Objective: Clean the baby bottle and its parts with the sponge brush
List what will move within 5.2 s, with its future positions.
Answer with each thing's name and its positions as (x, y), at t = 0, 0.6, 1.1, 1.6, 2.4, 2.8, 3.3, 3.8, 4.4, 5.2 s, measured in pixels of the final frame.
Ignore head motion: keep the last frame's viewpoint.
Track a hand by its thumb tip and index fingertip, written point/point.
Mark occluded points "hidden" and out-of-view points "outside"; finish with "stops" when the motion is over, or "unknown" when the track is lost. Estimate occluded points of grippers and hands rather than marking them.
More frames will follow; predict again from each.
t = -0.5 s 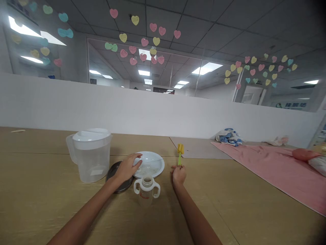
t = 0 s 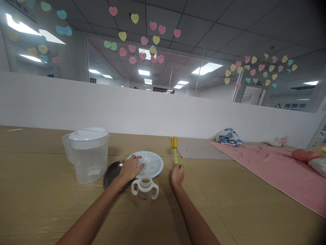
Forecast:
yellow sponge brush with green handle: (175, 154) (172, 155) (173, 152) (156, 158) (150, 168) (150, 160) (154, 157) (150, 169) (157, 160) (159, 160)
clear silicone nipple: hidden hidden (143, 165) (141, 159) (129, 151) (132, 158) (134, 157) (130, 154) (117, 157) hidden
left hand: (143, 163)/(142, 157) (139, 168)/(142, 170) (142, 168)/(142, 170) (141, 160)/(143, 160) (132, 154)/(132, 154) (136, 158)/(134, 159) (134, 157)/(137, 160) (131, 155)/(133, 159) (121, 155)/(119, 159) (123, 162)/(122, 163)
right hand: (178, 165)/(175, 166) (176, 165)/(173, 165) (175, 160)/(172, 163) (170, 158)/(169, 170) (164, 163)/(165, 171) (163, 159)/(166, 169) (164, 161)/(167, 168) (164, 163)/(166, 171) (172, 160)/(170, 167) (174, 160)/(171, 166)

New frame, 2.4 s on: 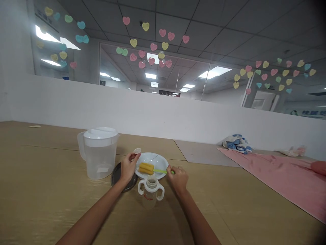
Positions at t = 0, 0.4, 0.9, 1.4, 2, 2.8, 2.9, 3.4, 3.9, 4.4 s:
yellow sponge brush with green handle: (156, 170) (157, 161) (160, 159) (156, 171) (163, 162) (165, 162) (165, 162) (166, 160) (157, 165) (153, 168)
clear silicone nipple: (137, 152) (139, 158) (141, 157) (138, 154) (125, 157) hidden hidden hidden (124, 163) (124, 163)
clear plastic bottle cap: hidden hidden hidden hidden hidden hidden hidden (143, 156) (137, 161) (136, 163)
left hand: (140, 154)/(139, 155) (143, 159)/(141, 160) (142, 157)/(143, 161) (138, 155)/(140, 159) (129, 155)/(126, 159) (130, 162)/(129, 163) (136, 158)/(136, 159) (142, 159)/(142, 151) (140, 166)/(137, 157) (137, 163)/(139, 158)
right hand: (170, 165)/(171, 174) (170, 162)/(172, 172) (170, 164)/(173, 170) (170, 165)/(172, 174) (178, 163)/(176, 170) (180, 163)/(177, 169) (181, 163)/(177, 169) (181, 163)/(177, 169) (170, 169)/(171, 173) (164, 173)/(168, 175)

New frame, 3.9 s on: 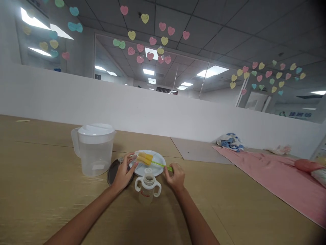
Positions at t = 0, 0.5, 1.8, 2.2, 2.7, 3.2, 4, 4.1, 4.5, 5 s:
yellow sponge brush with green handle: (154, 163) (150, 165) (160, 155) (162, 155) (165, 153) (159, 157) (157, 160) (156, 160) (157, 161) (162, 157)
clear plastic bottle cap: (134, 159) (132, 160) (124, 164) stops
left hand: (137, 164)/(134, 154) (134, 161)/(136, 155) (125, 165)/(125, 158) (153, 162)/(153, 161) (154, 165)/(154, 164) (142, 156)/(143, 151) (125, 162)/(127, 161) (126, 165)/(128, 164) (126, 163)/(129, 162) (147, 171)/(146, 172)
right hand: (167, 167)/(168, 170) (161, 170)/(165, 172) (166, 163)/(170, 167) (167, 163)/(171, 167) (169, 162)/(172, 167) (166, 165)/(169, 170) (170, 165)/(170, 172) (170, 165)/(170, 172) (170, 165)/(170, 172) (174, 163)/(174, 171)

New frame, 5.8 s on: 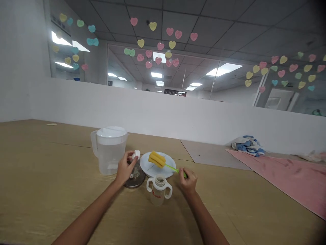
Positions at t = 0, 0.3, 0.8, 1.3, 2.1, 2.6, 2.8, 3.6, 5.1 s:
yellow sponge brush with green handle: (168, 165) (169, 164) (168, 165) (168, 163) (170, 163) (173, 158) (171, 158) (164, 168) (178, 175)
baby bottle with white handles: (159, 191) (159, 191) (159, 191) (158, 190) (162, 193) (155, 183) (142, 166) (137, 162) (160, 188)
white bottle collar ring: (136, 154) (136, 166) (137, 173) stops
left hand: (136, 158)/(135, 154) (136, 168)/(139, 161) (137, 176)/(141, 167) (156, 183)/(157, 171) (168, 199)/(165, 178) (160, 187)/(152, 169) (148, 167)/(140, 156) (138, 163)/(146, 159) (165, 197)/(161, 177)
right hand: (181, 169)/(181, 177) (182, 168)/(183, 177) (181, 168)/(181, 176) (182, 167)/(182, 176) (183, 166)/(183, 176) (183, 162)/(184, 172) (179, 162)/(183, 172) (172, 168)/(180, 177) (179, 172)/(181, 180)

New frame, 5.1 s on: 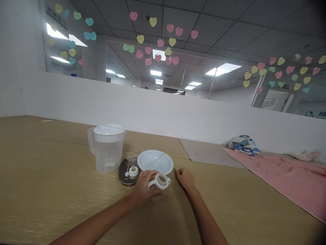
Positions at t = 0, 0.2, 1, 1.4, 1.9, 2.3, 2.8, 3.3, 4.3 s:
clear silicone nipple: (129, 159) (129, 159) hidden hidden (138, 153) (146, 158) (147, 161) stops
thin wire straw brush: (154, 161) (154, 161) (155, 159) (154, 165) (167, 135) (155, 137) (151, 143) (152, 143) (152, 149)
left hand: (163, 194)/(159, 174) (162, 191)/(158, 173) (130, 165)/(132, 167) (131, 162)/(131, 167) (136, 155)/(137, 155) (148, 160)/(148, 161) (148, 164)/(146, 159) (149, 164)/(150, 163) (150, 163)/(151, 161)
right hand: (176, 170)/(178, 177) (175, 172)/(177, 177) (166, 155)/(164, 152) (159, 160)/(156, 162) (168, 136)/(167, 131) (155, 141)/(154, 140) (150, 147)/(150, 146) (151, 146)/(151, 145) (155, 152)/(153, 154)

